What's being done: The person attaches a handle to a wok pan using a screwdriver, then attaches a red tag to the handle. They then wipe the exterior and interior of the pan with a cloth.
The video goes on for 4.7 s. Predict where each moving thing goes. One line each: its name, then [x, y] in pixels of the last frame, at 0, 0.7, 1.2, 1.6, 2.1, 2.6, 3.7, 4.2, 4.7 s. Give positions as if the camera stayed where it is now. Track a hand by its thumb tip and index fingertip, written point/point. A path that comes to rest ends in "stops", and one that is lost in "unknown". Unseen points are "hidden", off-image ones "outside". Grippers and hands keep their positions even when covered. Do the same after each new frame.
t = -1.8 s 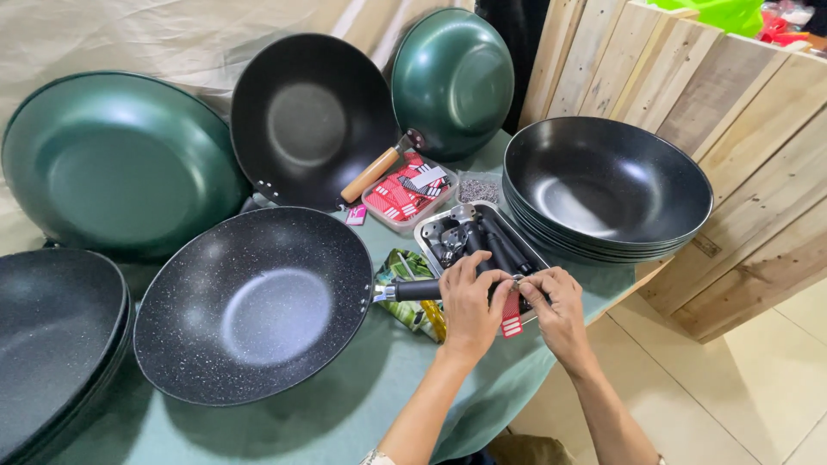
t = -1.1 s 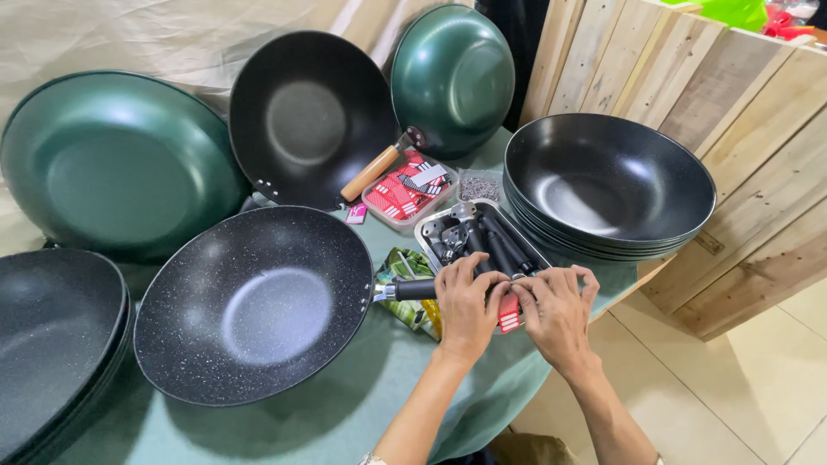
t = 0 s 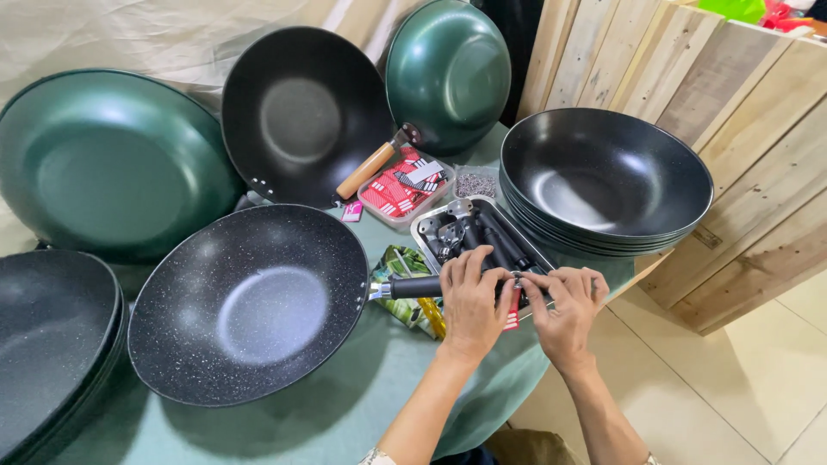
red tag with white stripes: [513, 310] [520, 301] [512, 311] [510, 309] [512, 314] [518, 314] [518, 318] [509, 321] [505, 327]
left hand: [511, 280]/[505, 279] [516, 277]/[508, 278] [516, 278]/[510, 278] [514, 275]/[507, 278] [518, 274]/[507, 275] [521, 275]/[514, 276] [509, 275]/[507, 274] [464, 292]/[458, 289] [388, 343]/[393, 332]
right hand: [524, 279]/[529, 275] [523, 280]/[527, 280] [521, 280]/[525, 283] [522, 281]/[530, 284] [523, 282]/[530, 289] [526, 284]/[529, 282] [519, 279]/[517, 279] [526, 291]/[520, 287] [426, 323]/[418, 305]

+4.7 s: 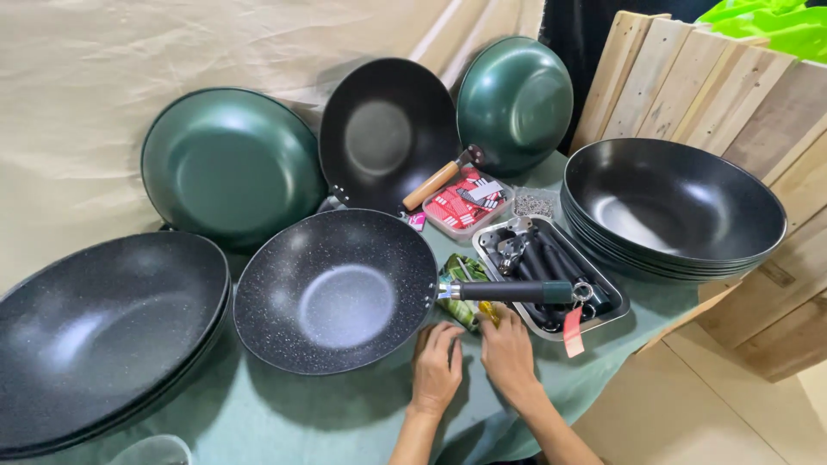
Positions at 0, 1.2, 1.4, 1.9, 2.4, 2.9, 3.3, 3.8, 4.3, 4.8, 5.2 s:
green patterned cloth: [463, 288] [474, 303] [462, 295] [460, 287] [503, 293] [458, 292] [478, 289] [519, 293] [461, 298] [473, 302] [523, 316]
yellow-handled screwdriver: [488, 311] hidden hidden [529, 344] stops
left hand: [456, 341]/[461, 331] [452, 351]/[465, 333] [453, 353]/[464, 334] [446, 351]/[461, 334] [447, 350]/[458, 330] [448, 302]/[450, 300] [450, 299]/[453, 286] [442, 297]/[448, 291] [440, 287]/[452, 282] [434, 288]/[450, 287] [442, 295]/[457, 296]
right hand: [487, 329]/[479, 312] [519, 339]/[512, 325] [488, 314]/[486, 305] [463, 303]/[468, 290] [536, 291]/[545, 291] [469, 296]/[451, 276] [493, 291]/[477, 262] [535, 286]/[517, 265] [471, 293]/[446, 284] [460, 291]/[460, 278] [515, 297]/[505, 282]

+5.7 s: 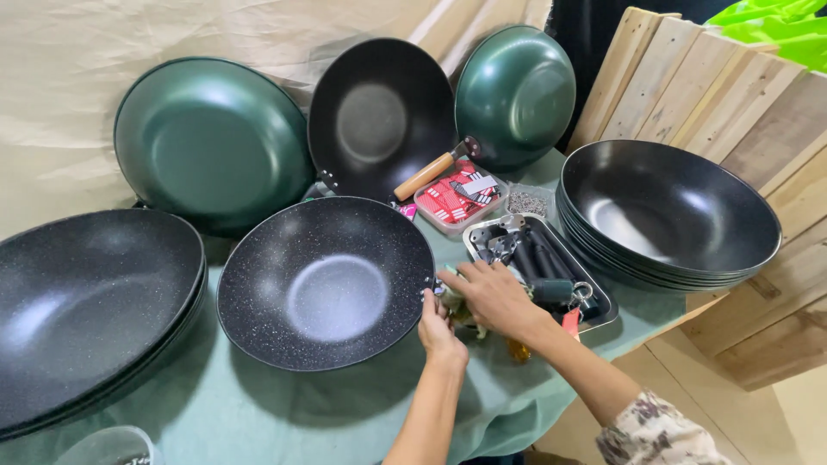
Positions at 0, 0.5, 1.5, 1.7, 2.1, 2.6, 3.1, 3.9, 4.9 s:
green patterned cloth: [461, 310] [468, 312] [505, 316] [525, 310] [455, 310] [498, 314] [529, 321] [517, 319] [453, 300]
right hand: [469, 295]/[440, 275] [470, 294]/[442, 264] [490, 297]/[485, 274] [512, 290]/[509, 275] [459, 300]/[438, 272] [489, 299]/[486, 273] [521, 300]/[510, 275] [508, 301]/[498, 271] [447, 305]/[437, 301]

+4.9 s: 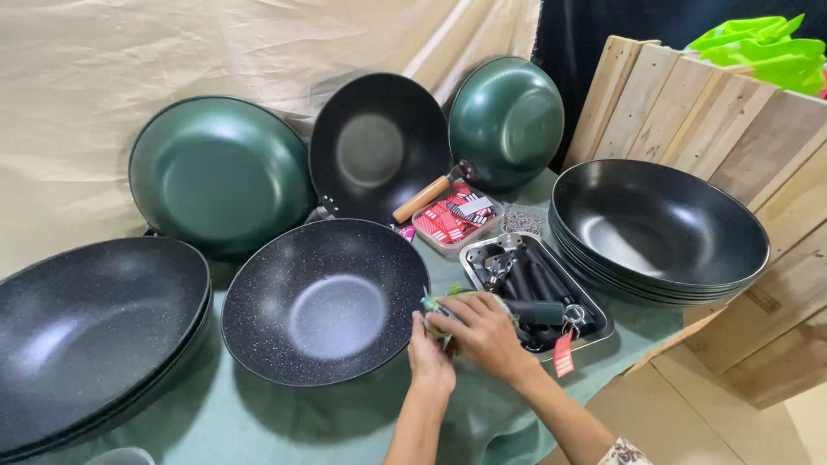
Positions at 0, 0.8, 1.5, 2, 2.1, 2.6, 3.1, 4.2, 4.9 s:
speckled wok with green exterior and black handle: [326, 302] [326, 304] [423, 273] [372, 264] [371, 266] [370, 250] [358, 252] [353, 247] [350, 247]
red tag with white stripes: [563, 354] [563, 354] [627, 314] [61, 344] [70, 334] [102, 371] [127, 339] hidden hidden
green patterned cloth: [447, 316] [437, 344] [489, 289] [465, 280] [467, 279] [463, 287] [456, 276] [323, 268] [262, 252]
left hand: [416, 313]/[436, 312] [429, 322]/[417, 328] [453, 288]/[448, 282] [284, 293]/[302, 291] [276, 303]/[291, 292] [271, 297]/[291, 290] [260, 290]/[268, 282] [257, 305]/[283, 305] [260, 305]/[288, 305]
right hand: [442, 322]/[432, 318] [430, 329]/[431, 324] [488, 299]/[496, 261] [482, 270]/[488, 248] [477, 269]/[491, 250] [454, 265]/[455, 257] [451, 257]/[447, 251] [312, 282]/[310, 237] [237, 266]/[248, 260]

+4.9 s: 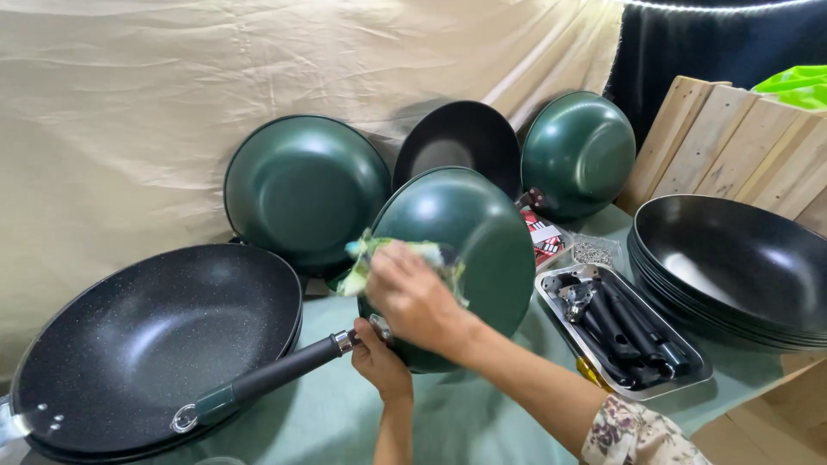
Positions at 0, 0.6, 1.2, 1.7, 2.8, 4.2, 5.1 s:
green patterned cloth: [394, 266] [409, 288] [419, 299] [526, 211] [470, 238] [533, 265] [421, 223]
left hand: [358, 321]/[382, 323] [355, 323]/[381, 330] [358, 327]/[375, 326] [354, 324]/[380, 334] [353, 327]/[380, 337] [354, 327]/[378, 333] [362, 332]/[386, 345]
right hand: [372, 279]/[378, 274] [376, 325]/[370, 310] [393, 338]/[378, 320] [530, 211]/[520, 204] [457, 271]/[451, 243] [514, 277]/[525, 254] [392, 261]/[388, 237]

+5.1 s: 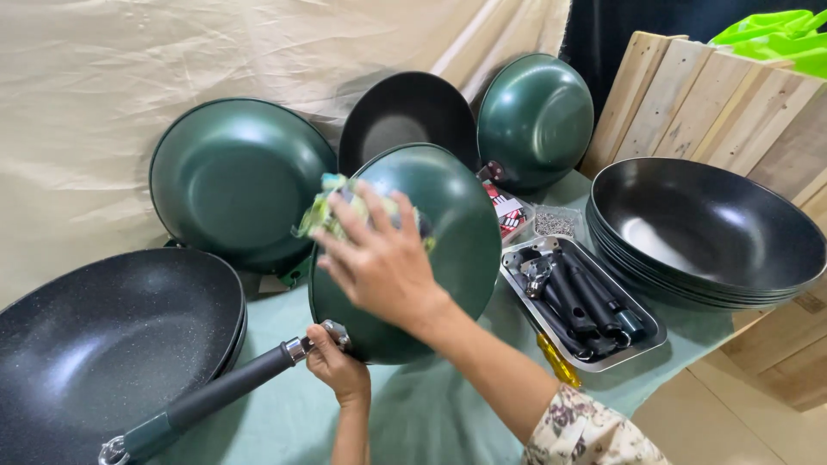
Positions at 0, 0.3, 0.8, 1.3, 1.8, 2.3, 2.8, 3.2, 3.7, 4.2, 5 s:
speckled wok with green exterior and black handle: [406, 253] [402, 252] [397, 252] [397, 255] [399, 255] [397, 257] [394, 257] [395, 255] [386, 256] [376, 258] [386, 256]
green patterned cloth: [350, 214] [399, 251] [419, 293] [392, 250] [413, 162] [341, 209] [488, 238] [467, 159] [415, 273] [335, 273] [440, 294]
left hand: [309, 331]/[336, 340] [306, 328]/[337, 333] [305, 328]/[333, 336] [305, 330]/[333, 333] [307, 330]/[337, 337] [302, 331]/[331, 338] [302, 329]/[334, 335] [301, 330]/[333, 334] [297, 330]/[327, 330] [289, 335]/[316, 342] [298, 331]/[326, 331]
right hand: [321, 259]/[314, 233] [389, 298]/[379, 277] [403, 338]/[396, 315] [381, 298]/[369, 276] [397, 193]/[394, 171] [333, 248]/[312, 221] [478, 202]/[461, 209] [469, 172]/[462, 164] [407, 317]/[401, 288] [335, 316]/[319, 294] [423, 331]/[421, 303]

